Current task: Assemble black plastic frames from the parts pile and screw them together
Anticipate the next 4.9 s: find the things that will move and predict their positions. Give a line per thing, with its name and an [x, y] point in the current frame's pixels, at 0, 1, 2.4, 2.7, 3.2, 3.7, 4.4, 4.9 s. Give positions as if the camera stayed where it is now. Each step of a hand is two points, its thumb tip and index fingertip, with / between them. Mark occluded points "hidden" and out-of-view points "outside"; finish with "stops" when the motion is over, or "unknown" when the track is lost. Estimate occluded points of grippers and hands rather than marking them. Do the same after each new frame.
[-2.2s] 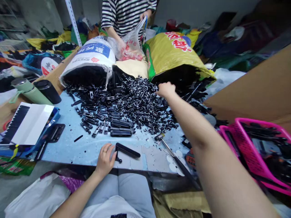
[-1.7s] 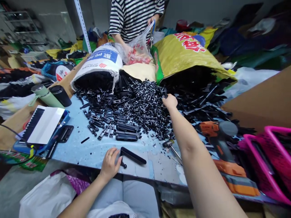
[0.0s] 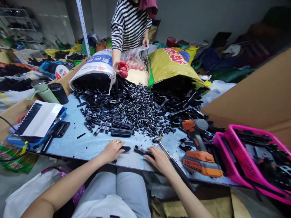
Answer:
bunch of small red fruits: [123, 69] [122, 103] [127, 112] [124, 115] [115, 120] [109, 115] [110, 117] [111, 119]
left hand: [123, 150]/[125, 143] [114, 101]/[121, 100] [117, 107]/[124, 108] [115, 110]/[121, 112] [106, 117]/[112, 117] [101, 112]/[107, 111] [112, 115]/[111, 111] [104, 116]/[108, 117]
right hand: [146, 155]/[147, 151] [123, 91]/[122, 88] [139, 108]/[134, 108] [133, 112]/[134, 109] [122, 117]/[127, 110] [118, 109]/[119, 106] [114, 116]/[115, 111] [119, 114]/[122, 110]

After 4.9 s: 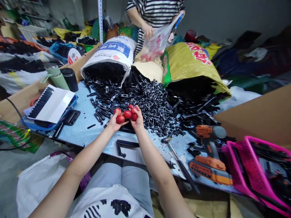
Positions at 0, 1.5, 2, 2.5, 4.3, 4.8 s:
bunch of small red fruits: [126, 114] [58, 87] [82, 92] [81, 95] stops
left hand: [117, 110]/[121, 111] [59, 80]/[57, 79] [86, 90]/[81, 85] unknown

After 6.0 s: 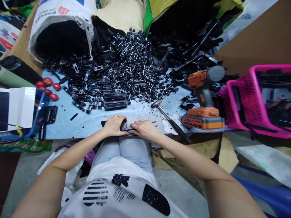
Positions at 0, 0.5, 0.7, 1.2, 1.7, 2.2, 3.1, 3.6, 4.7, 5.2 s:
flat black plastic bar: [115, 124] [113, 123] [113, 123] [114, 125] [114, 119] [115, 118] [117, 119] [117, 117] hidden hidden
short black plastic link: hidden hidden hidden hidden [110, 129] [113, 129] [111, 129] [109, 129] [105, 134] [101, 129]
left hand: [128, 133]/[127, 119] [128, 134]/[125, 118] [127, 131]/[124, 117] [127, 129]/[124, 120] [99, 115]/[102, 114] [107, 124]/[109, 121] [109, 122]/[111, 119] [113, 120]/[111, 121] [101, 139]/[103, 136] [98, 135]/[96, 121]
right hand: [130, 131]/[134, 128] [129, 130]/[134, 128] [129, 129]/[133, 127] [129, 126]/[133, 123] [111, 134]/[117, 129] [111, 133]/[117, 134] [111, 134]/[114, 132] [106, 132]/[110, 132] [99, 139]/[105, 135] [99, 125]/[101, 123]

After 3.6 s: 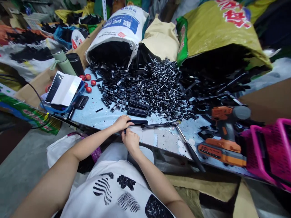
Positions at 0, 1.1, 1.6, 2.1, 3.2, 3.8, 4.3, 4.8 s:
short black plastic link: [125, 131] [124, 133] [121, 127] [146, 139] outside hidden hidden hidden
left hand: [134, 124]/[131, 123] [122, 135]/[123, 133] [120, 130]/[123, 117] [145, 140]/[144, 141] [146, 138]/[146, 132] [132, 119]/[133, 115] [120, 83]/[119, 83] [119, 89]/[118, 93]
right hand: [124, 132]/[127, 133] [123, 133]/[126, 133] [127, 122]/[126, 121] [147, 139]/[146, 140] outside [207, 130]/[205, 124] [138, 120]/[140, 119] [141, 115]/[138, 112]

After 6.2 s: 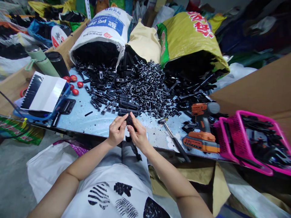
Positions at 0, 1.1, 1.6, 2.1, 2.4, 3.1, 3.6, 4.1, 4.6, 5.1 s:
flat black plastic bar: [132, 132] [133, 130] [133, 130] [133, 130] [132, 130] [129, 129] [128, 130] [136, 132] [129, 136] [129, 147]
long black forked plastic arm: [153, 138] [153, 138] [153, 138] [153, 138] [153, 138] [153, 138] [153, 138] [149, 141] [152, 143] [144, 148]
short black plastic link: [128, 121] [124, 136] [124, 136] [124, 136] [124, 136] [124, 135] [122, 135] [128, 137] [135, 140] hidden
left hand: [124, 122]/[129, 115] [133, 94]/[134, 94] [132, 96]/[134, 95] [129, 103]/[132, 102] [118, 124]/[121, 126] [123, 128]/[123, 124] [127, 136]/[122, 139] [136, 138]/[136, 130] [134, 134]/[125, 135] [130, 139]/[124, 145]
right hand: [129, 126]/[130, 112] [142, 123]/[140, 121] [149, 97]/[150, 96] [148, 131]/[146, 130] [147, 134]/[143, 135] [130, 132]/[125, 125] [124, 130]/[120, 126] [147, 142]/[153, 139] [148, 147]/[153, 146] [148, 145]/[145, 153]

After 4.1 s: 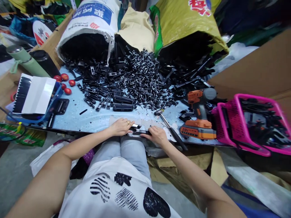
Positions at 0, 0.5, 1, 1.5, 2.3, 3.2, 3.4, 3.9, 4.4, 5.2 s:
flat black plastic bar: [132, 126] [125, 131] [123, 141] [122, 129] [140, 164] [122, 109] stops
long black forked plastic arm: [145, 133] [145, 135] [136, 141] [144, 129] [155, 172] hidden hidden hidden hidden hidden
short black plastic link: [124, 132] [131, 134] hidden hidden hidden hidden hidden hidden hidden hidden
flat black plastic bar: hidden hidden hidden hidden hidden hidden hidden [124, 70] [126, 85] [131, 122]
short black plastic link: hidden hidden hidden hidden hidden hidden hidden [106, 83] [114, 115] [125, 123]
left hand: [132, 131]/[132, 124] [128, 128]/[121, 130] [123, 133]/[119, 139] [122, 122]/[115, 126] [131, 170]/[140, 151] [124, 100]/[121, 92] [106, 80]/[103, 79] [108, 83]/[106, 80] [114, 117]/[116, 113] [125, 126]/[127, 118]
right hand: [143, 134]/[150, 132] [142, 139]/[148, 138] [140, 138]/[140, 145] [125, 134]/[128, 126] [148, 144]/[134, 137] [119, 77]/[118, 73] [121, 74]/[120, 72] [126, 65]/[125, 68] unknown

